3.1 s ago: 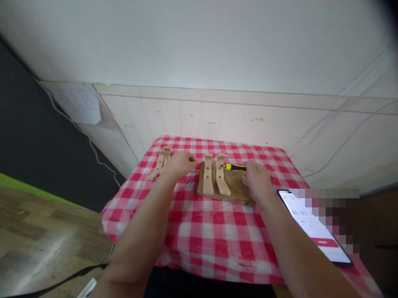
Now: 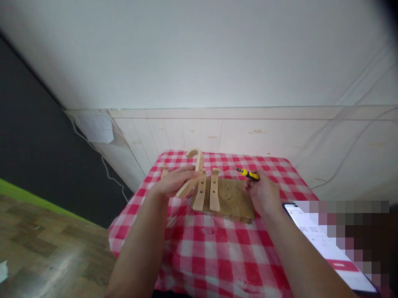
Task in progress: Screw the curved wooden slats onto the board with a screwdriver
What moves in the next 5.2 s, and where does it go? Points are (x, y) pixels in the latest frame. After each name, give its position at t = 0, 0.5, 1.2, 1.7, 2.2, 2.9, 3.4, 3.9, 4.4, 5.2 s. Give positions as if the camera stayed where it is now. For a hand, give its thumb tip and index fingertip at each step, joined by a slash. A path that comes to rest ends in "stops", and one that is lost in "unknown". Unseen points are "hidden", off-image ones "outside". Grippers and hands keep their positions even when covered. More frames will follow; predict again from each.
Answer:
yellow and black screwdriver: (249, 174) (244, 171) (229, 183) (231, 184) (232, 190) (237, 185) (232, 192) (232, 192) (233, 193) (242, 189)
curved wooden slat: (196, 172) (247, 176) (237, 192) (231, 190) (232, 191) (227, 192) stops
left hand: (199, 172)/(200, 174) (227, 189)/(219, 186) (217, 179)/(219, 182) (213, 186)/(213, 190) (218, 189)/(216, 191) (210, 177)/(220, 173) (212, 171)/(216, 171) (216, 177)/(221, 175) (216, 179)/(219, 175) (221, 184)/(225, 180)
right hand: (255, 168)/(249, 171) (237, 170)/(235, 170) (234, 184)/(232, 179) (235, 185)/(237, 179) (236, 189)/(238, 184) (238, 184)/(240, 181) (229, 187)/(231, 183) (233, 191)/(230, 185) (234, 192)/(231, 186) (232, 180)/(237, 180)

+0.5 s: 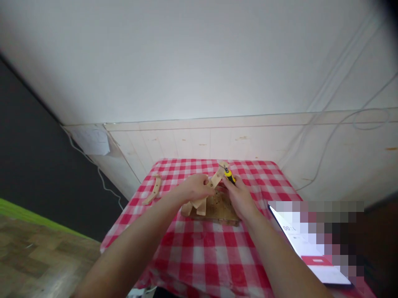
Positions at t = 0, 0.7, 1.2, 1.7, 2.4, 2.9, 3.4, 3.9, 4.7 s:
yellow and black screwdriver: (230, 176) (219, 188) (222, 189) (223, 195) (226, 190) (222, 197) (223, 197) (223, 198) (229, 194)
curved wooden slat: (212, 183) (213, 197) (216, 196) (217, 196) (211, 197) stops
left hand: (214, 195)/(207, 192) (205, 186)/(209, 188) (203, 193)/(204, 196) (208, 195)/(207, 197) (200, 184)/(209, 180) (201, 178)/(205, 178) (204, 184)/(209, 181) (205, 185)/(209, 182) (209, 190)/(213, 186)
right hand: (223, 177)/(223, 176) (223, 190)/(222, 185) (225, 191)/(227, 185) (226, 194)/(228, 189) (227, 189)/(229, 186) (219, 192)/(221, 189) (223, 197)/(220, 190) (224, 197)/(222, 191) (220, 186)/(224, 186)

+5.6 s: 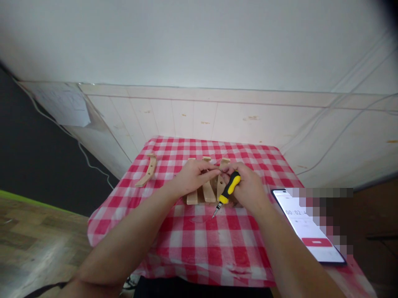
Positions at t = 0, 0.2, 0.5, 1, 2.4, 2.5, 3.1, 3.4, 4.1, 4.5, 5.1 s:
yellow and black screwdriver: (229, 190) (236, 180) (245, 175) (244, 172) (238, 184) (238, 185) (234, 172) (246, 170) (241, 171) stops
curved wooden slat: (221, 182) (222, 184) (223, 185) (225, 182) (223, 188) (223, 188) (224, 188) (223, 188) (223, 190) (223, 188) (223, 186)
left hand: (216, 173)/(221, 171) (214, 183)/(229, 183) (219, 187)/(225, 184) (211, 176)/(225, 177) (213, 181)/(227, 185) (213, 180)/(227, 185) (216, 179)/(220, 181) (220, 185)/(226, 183) (223, 186)/(224, 186) (220, 184)/(226, 182) (210, 174)/(223, 178)
right hand: (224, 175)/(227, 174) (228, 171)/(233, 169) (229, 173)/(234, 169) (228, 172)/(234, 169) (223, 185)/(221, 182) (224, 184)/(222, 181) (236, 176)/(238, 169) (254, 154)/(253, 158) (248, 162)/(246, 162) stops

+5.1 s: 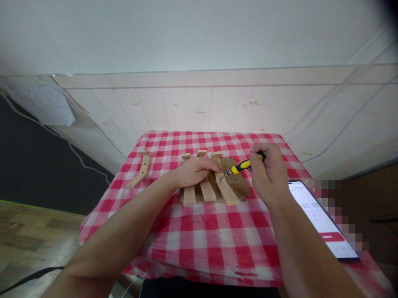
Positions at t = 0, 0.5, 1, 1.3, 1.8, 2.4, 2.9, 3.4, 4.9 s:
yellow and black screwdriver: (241, 166) (241, 166) (239, 165) (223, 163) (225, 161) (233, 168) (228, 165) (227, 166) (226, 163)
left hand: (208, 170)/(222, 174) (222, 181)/(225, 182) (222, 179)/(225, 181) (220, 178)/(223, 180) stops
right hand: (252, 155)/(250, 153) (249, 157)/(248, 157) (246, 158)/(237, 148) (216, 158)/(222, 157) (220, 151)/(224, 152) (231, 165)/(236, 168) (226, 158)/(237, 161) (221, 154)/(240, 159) (223, 154)/(233, 157)

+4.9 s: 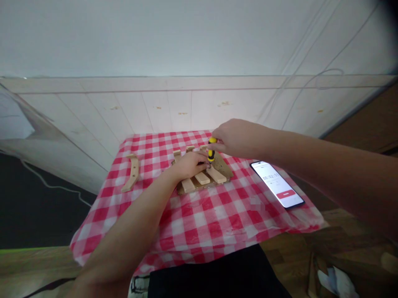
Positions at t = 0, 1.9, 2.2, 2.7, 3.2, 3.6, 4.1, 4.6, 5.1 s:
yellow and black screwdriver: (211, 151) (209, 155) (212, 153) (214, 155) (212, 156) (215, 155) (213, 160) (214, 159) (210, 157)
right hand: (208, 144)/(216, 146) (204, 151)/(205, 150) (206, 143)/(216, 143) (208, 149)/(214, 145) (208, 144)/(213, 145) (211, 144)/(221, 147) (209, 153)/(219, 155) (209, 152)/(213, 147) (199, 151)/(200, 155)

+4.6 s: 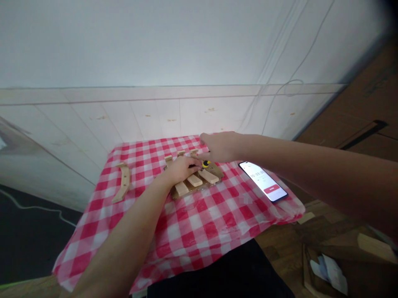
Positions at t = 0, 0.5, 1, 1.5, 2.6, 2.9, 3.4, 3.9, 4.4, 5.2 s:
yellow and black screwdriver: (206, 162) (203, 161) (200, 158) (204, 159) (209, 147) (206, 153) (205, 154) (206, 155) (205, 153) (203, 142)
left hand: (200, 168)/(202, 169) (199, 168)/(201, 168) (198, 168)/(200, 166) (200, 168)/(202, 167) (167, 155)/(177, 152) (169, 154)/(177, 151) (181, 152)/(183, 152) (162, 145)/(170, 150) (161, 160)/(158, 167) (162, 180)/(157, 183)
right hand: (201, 156)/(205, 151) (191, 156)/(193, 160) (191, 156)/(203, 149) (194, 148)/(206, 149) (216, 144)/(211, 149) (212, 148)/(209, 153) (211, 146)/(210, 152) (212, 147)/(209, 153) (211, 145)/(209, 153) (209, 144)/(210, 145)

